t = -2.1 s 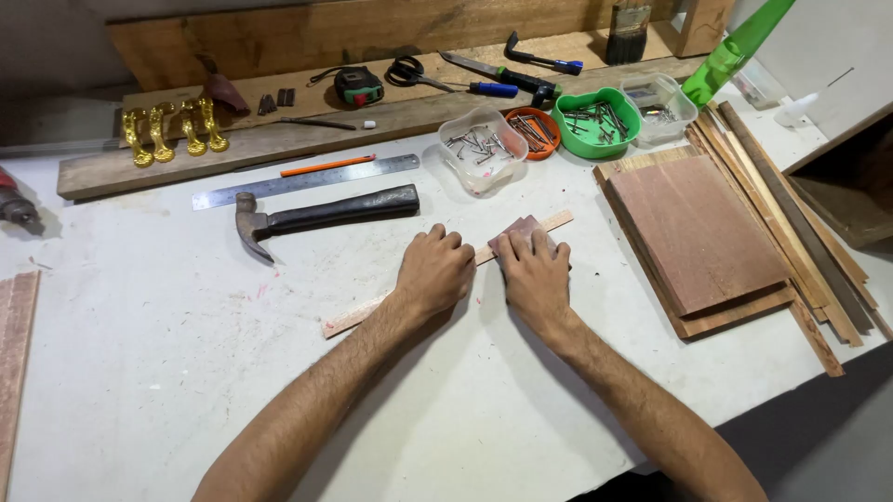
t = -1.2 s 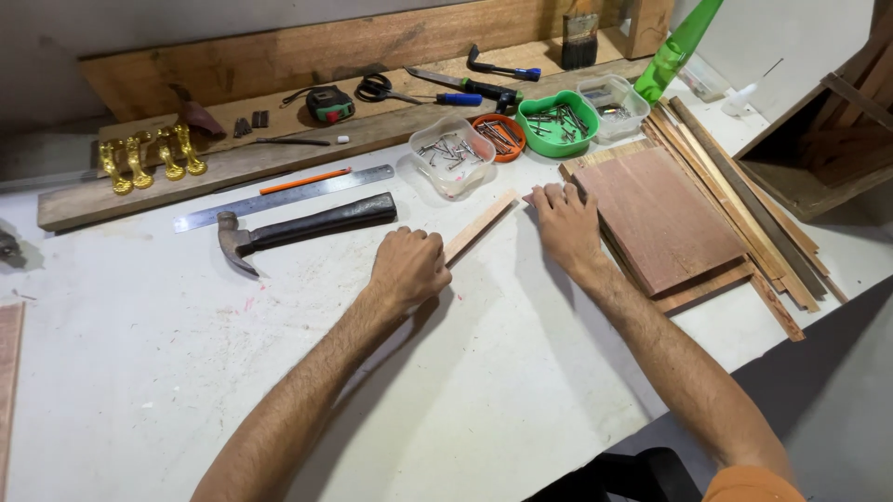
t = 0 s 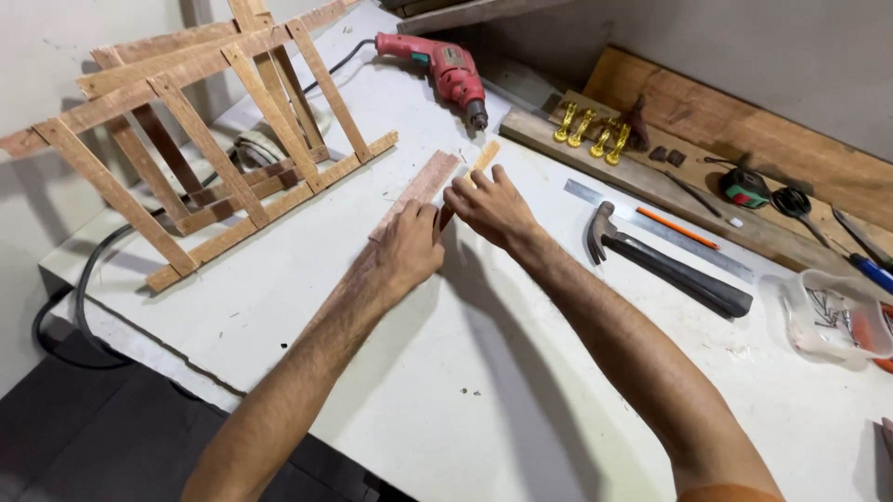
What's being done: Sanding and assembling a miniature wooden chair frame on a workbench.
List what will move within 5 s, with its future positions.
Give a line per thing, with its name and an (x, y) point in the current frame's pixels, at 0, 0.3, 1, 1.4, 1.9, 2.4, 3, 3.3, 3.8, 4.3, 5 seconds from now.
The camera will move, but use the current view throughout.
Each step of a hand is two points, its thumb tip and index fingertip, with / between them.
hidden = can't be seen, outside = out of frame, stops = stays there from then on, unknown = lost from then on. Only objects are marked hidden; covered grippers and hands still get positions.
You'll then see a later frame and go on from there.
light thin wooden strip: (426, 244) (399, 259) (452, 224) (452, 224) hidden hidden hidden hidden hidden hidden hidden
left hand: (435, 240)/(431, 217) (415, 243)/(408, 214) (540, 257)/(538, 234) (754, 359)/(757, 342) outside outside outside outside outside outside outside
right hand: (461, 204)/(460, 194) (442, 213)/(432, 194) (573, 252)/(573, 239) (807, 366)/(814, 356) outside outside outside outside outside outside outside

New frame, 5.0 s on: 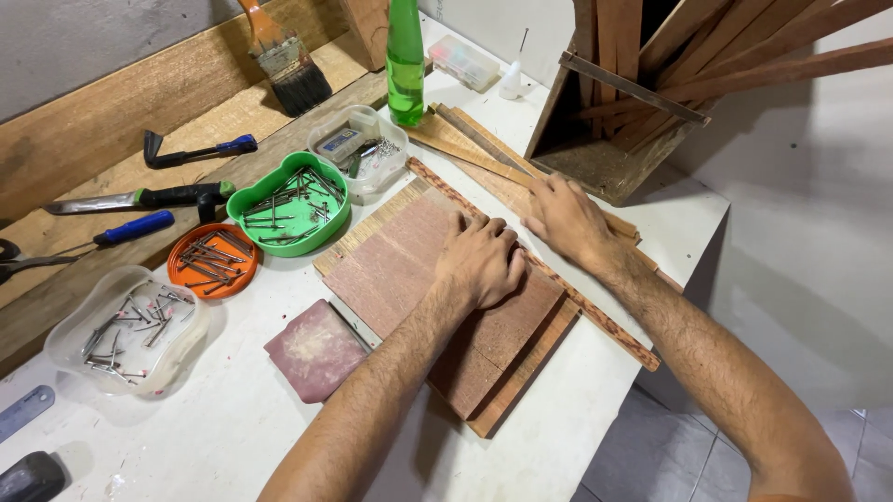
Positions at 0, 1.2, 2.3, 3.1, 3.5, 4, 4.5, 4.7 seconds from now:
grey-brown wooden slat: (533, 181) (533, 181) (537, 191) (534, 189) (540, 186) (548, 188) (530, 214) (530, 214)
right hand: (525, 221)/(535, 187) (542, 209)/(531, 204) (538, 206)/(548, 196) (530, 205)/(544, 195) (538, 202)/(535, 195) (543, 199)/(547, 188) (548, 203)/(554, 172) (541, 202)/(541, 188)

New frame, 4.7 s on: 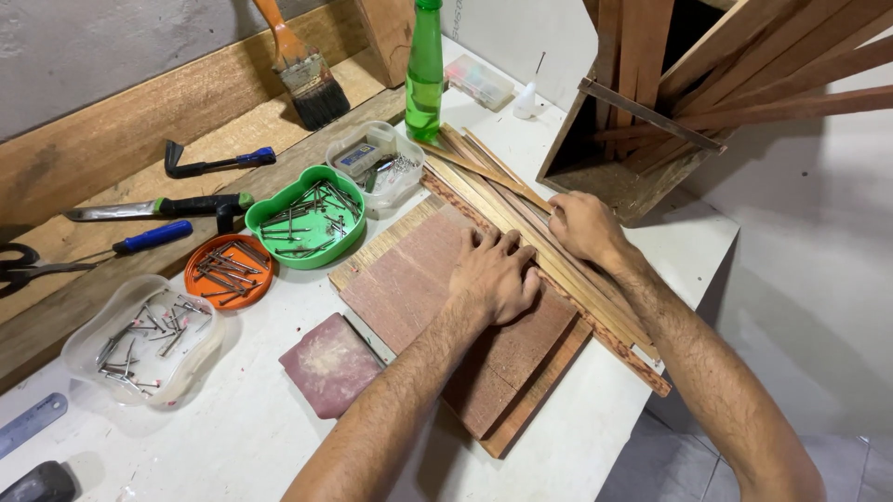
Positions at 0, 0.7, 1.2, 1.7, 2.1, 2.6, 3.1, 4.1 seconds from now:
orange-brown flat wooden slat: (530, 195) (530, 215) (534, 229) stops
right hand: (554, 217)/(555, 202) (535, 246)/(544, 207) (550, 230)/(549, 193) (535, 245)/(536, 219) (535, 239)/(535, 219) (539, 226)/(528, 217) (538, 223)/(538, 219) (536, 236)/(539, 221)

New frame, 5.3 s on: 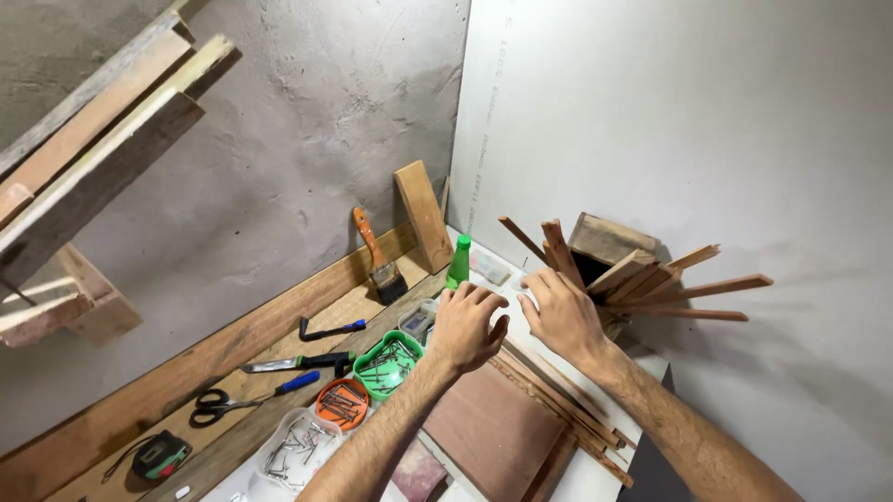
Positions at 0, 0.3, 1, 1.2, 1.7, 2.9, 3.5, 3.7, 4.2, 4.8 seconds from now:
dark brown wooden stick: (564, 258) (552, 270) (545, 276) (542, 278) (556, 285) (560, 289) (564, 289) (556, 293) (524, 279) (428, 261)
left hand: (504, 319)/(503, 306) (516, 295)/(514, 280) (535, 279)/(528, 254) (531, 278)/(523, 256) (544, 277)/(543, 253) (543, 275)/(543, 248) (548, 265)/(547, 242) (532, 266)/(528, 252) (500, 271)/(493, 268) (374, 249)/(386, 254)
right hand: (521, 298)/(526, 284) (545, 278)/(565, 268) (543, 270)/(544, 261) (543, 271)/(546, 260) (536, 262)/(540, 231) (561, 232)/(561, 227) (552, 225)/(544, 212) (523, 247)/(517, 232) (469, 243)/(460, 236) (409, 270)/(393, 233)

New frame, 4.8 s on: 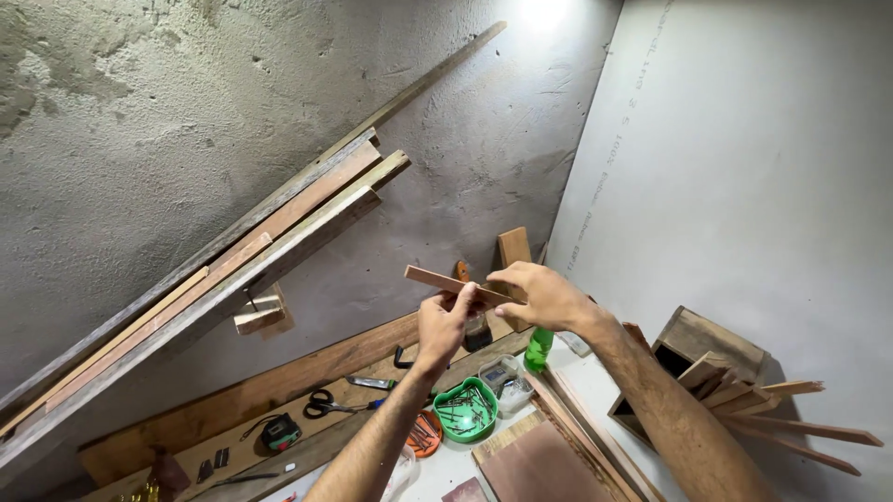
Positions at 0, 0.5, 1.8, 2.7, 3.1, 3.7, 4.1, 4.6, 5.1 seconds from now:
maroon sandpaper block: (465, 494) (465, 494) (465, 494) (465, 494) outside outside outside outside outside
dark brown wooden stick: (509, 303) (458, 328) outside outside outside outside outside outside outside
left hand: (470, 287)/(478, 292) (384, 318)/(399, 321) outside outside outside outside outside outside outside
right hand: (498, 311)/(489, 278) (467, 340)/(462, 334) outside/(362, 501) outside outside outside outside outside outside

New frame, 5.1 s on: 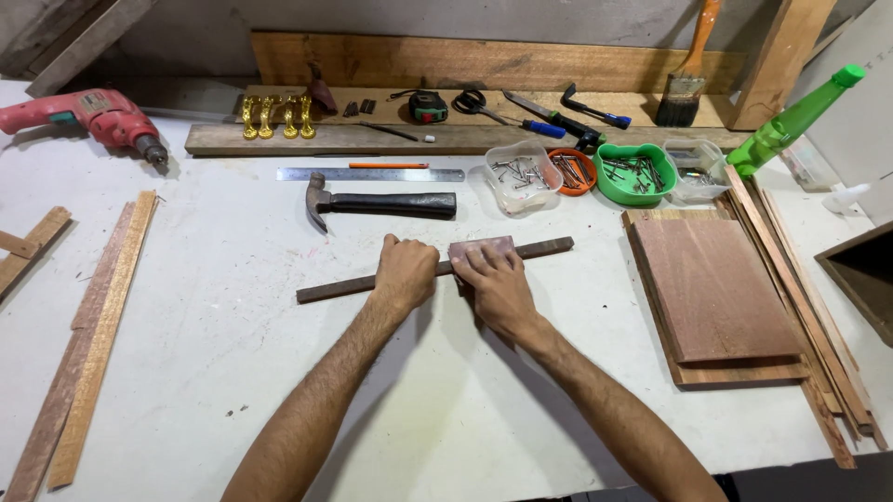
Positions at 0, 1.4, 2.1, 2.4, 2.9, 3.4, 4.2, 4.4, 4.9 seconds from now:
maroon sandpaper block: (481, 255) (572, 245) (437, 259) (395, 259) (399, 258) (346, 252) (283, 256) stops
dark brown wooden stick: (437, 269) (438, 273) (419, 271) (389, 269) (381, 265) (373, 263) (361, 264) (361, 263) (368, 274)
left hand: (417, 267)/(419, 277) (420, 275)/(425, 285) (386, 282)/(386, 272) (326, 280)/(328, 273) (317, 281)/(321, 273) (305, 278)/(313, 268) (245, 270)/(222, 236) (245, 264)/(216, 231) (221, 252)/(194, 230)
right hand: (478, 284)/(461, 262) (562, 268)/(549, 248) (437, 293)/(412, 269) (392, 296)/(369, 270) (406, 293)/(379, 274) (353, 283)/(321, 268) (276, 297)/(258, 280) (281, 302)/(264, 282) (277, 296)/(268, 291)

